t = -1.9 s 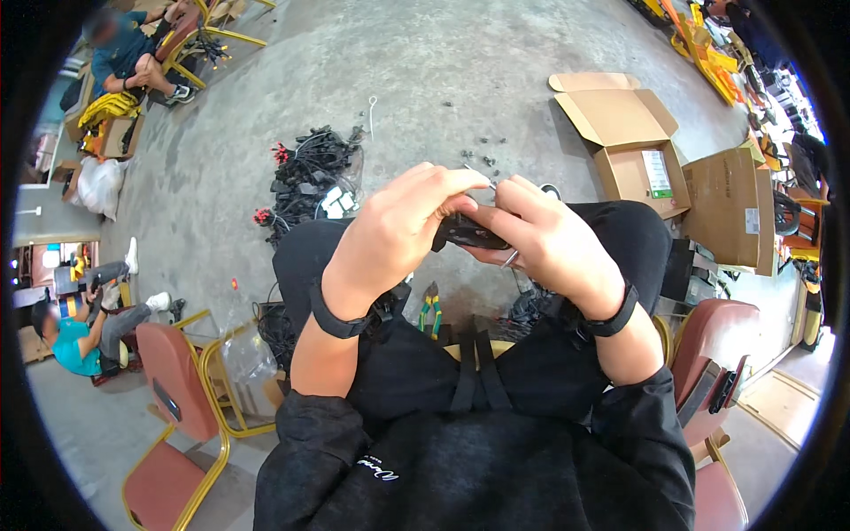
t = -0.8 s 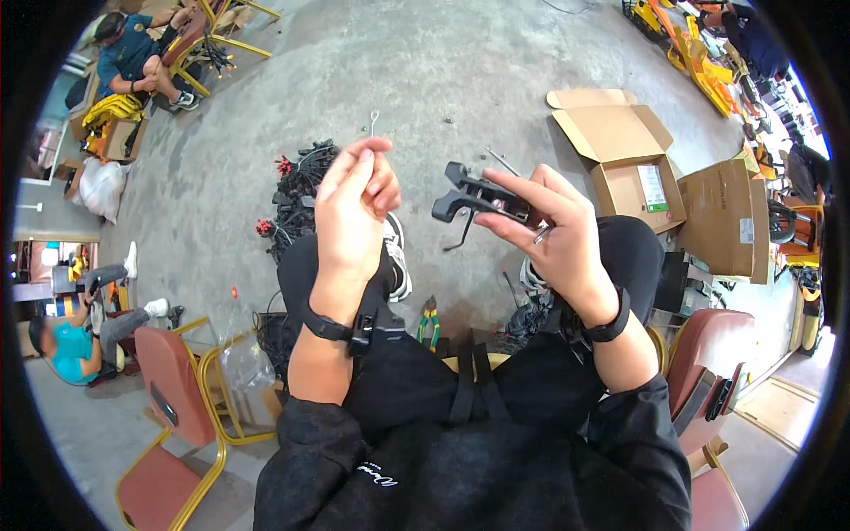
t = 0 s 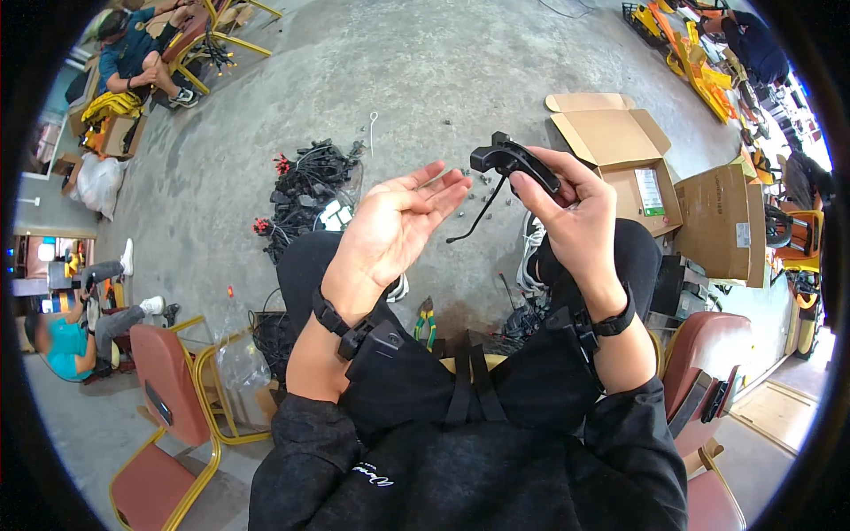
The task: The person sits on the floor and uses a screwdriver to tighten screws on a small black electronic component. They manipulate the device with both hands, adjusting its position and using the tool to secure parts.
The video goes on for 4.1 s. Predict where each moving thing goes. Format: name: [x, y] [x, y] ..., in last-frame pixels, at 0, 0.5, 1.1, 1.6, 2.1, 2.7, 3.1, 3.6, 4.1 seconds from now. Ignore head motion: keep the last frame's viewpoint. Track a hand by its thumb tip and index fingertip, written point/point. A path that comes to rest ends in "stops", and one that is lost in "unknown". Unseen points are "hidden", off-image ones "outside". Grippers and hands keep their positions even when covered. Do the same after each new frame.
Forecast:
black clamp bracket with short wire: [518, 161] [520, 159] [520, 160] [516, 170] [523, 162] [514, 167] [504, 168] [501, 177] [507, 184]
silver hex key: hidden hidden hidden [549, 163] [555, 157] [549, 162] [545, 162] [531, 163] hidden
small metal nut: hidden [441, 199] [462, 182] hidden hidden [485, 175] [484, 175] hidden hidden
left hand: [430, 202]/[444, 169] [437, 182]/[473, 174] [447, 172]/[462, 195] [472, 177]/[473, 170] [485, 179]/[488, 171] [472, 185]/[468, 165] [467, 185]/[469, 161] [463, 182]/[472, 168] [473, 195]/[478, 179]
right hand: [514, 180]/[522, 155] [516, 181]/[527, 151] [516, 182]/[529, 151] [511, 190]/[524, 148] [517, 184]/[536, 140] [507, 192]/[527, 145] [497, 195]/[518, 143] [496, 196]/[501, 149] [494, 200]/[494, 177]

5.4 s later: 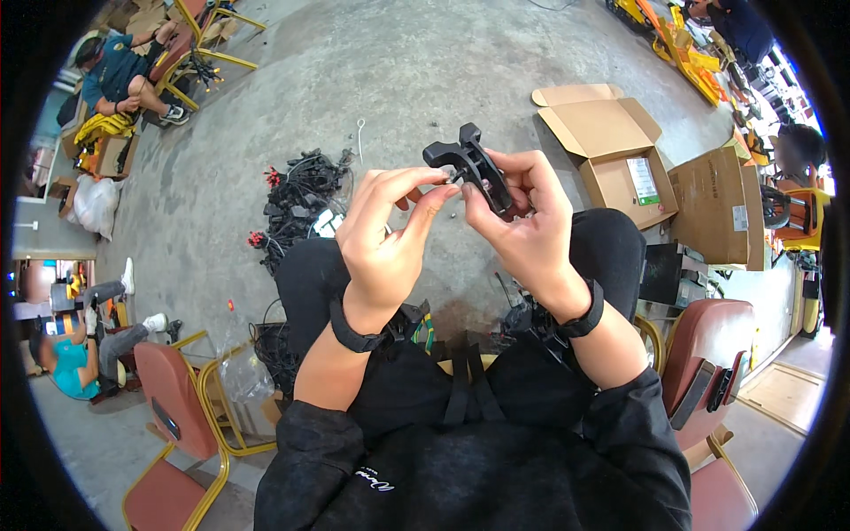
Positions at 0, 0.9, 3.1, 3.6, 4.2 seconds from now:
small metal nut: [450, 178] [451, 178] [467, 180] stops
left hand: [445, 190]/[434, 172] [446, 191]/[441, 169] [455, 196]/[451, 173] stops

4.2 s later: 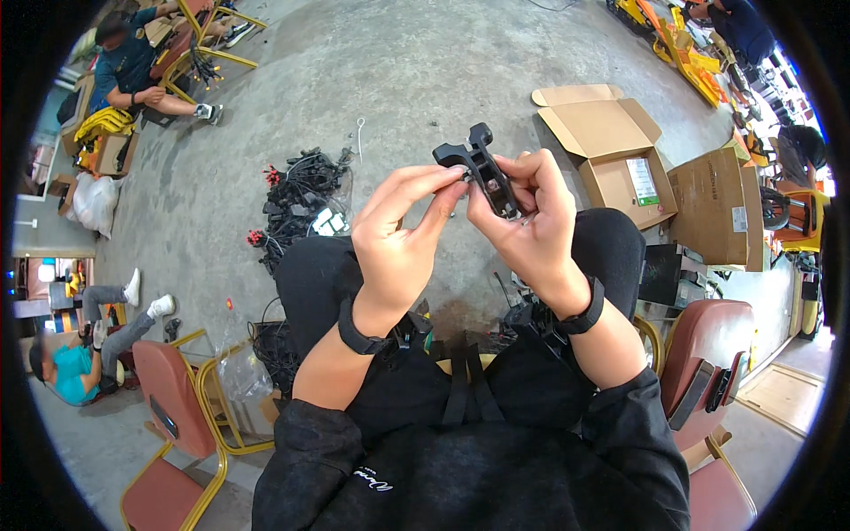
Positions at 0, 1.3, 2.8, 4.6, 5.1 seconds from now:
black clamp bracket with short wire: [485, 170] [482, 170] [478, 169] [473, 192] [492, 140]
silver hex key: hidden hidden hidden [479, 207] [482, 238]
green and yellow pliers: [427, 324] [427, 324] [427, 324] [415, 323] [432, 257]
left hand: [456, 192]/[454, 167] [440, 194]/[441, 178] [455, 188]/[453, 174] [430, 337]/[416, 335] [440, 262]/[444, 258]
right hand: [468, 190]/[499, 169] [466, 190]/[493, 166] [462, 192]/[493, 165] [464, 202]/[482, 176] [480, 152]/[503, 131]

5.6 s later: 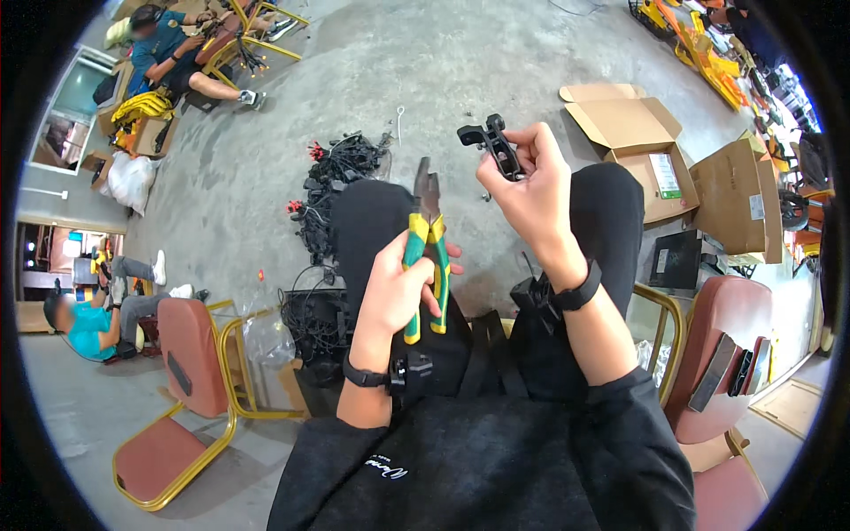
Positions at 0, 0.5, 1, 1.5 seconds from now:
black clamp bracket with short wire: [497, 146] [486, 211] [486, 242] [481, 246]
silver hex key: [509, 183] [511, 211] [505, 230] [498, 234]
green and yellow pliers: [426, 243] [446, 226] [456, 253] [454, 254]
left hand: [428, 264]/[442, 231] [468, 224]/[442, 196] [481, 232]/[448, 210] [477, 235]/[449, 214]
right hand: [486, 159]/[508, 142] [456, 229]/[506, 217] [436, 280]/[505, 241] [456, 272]/[502, 247]

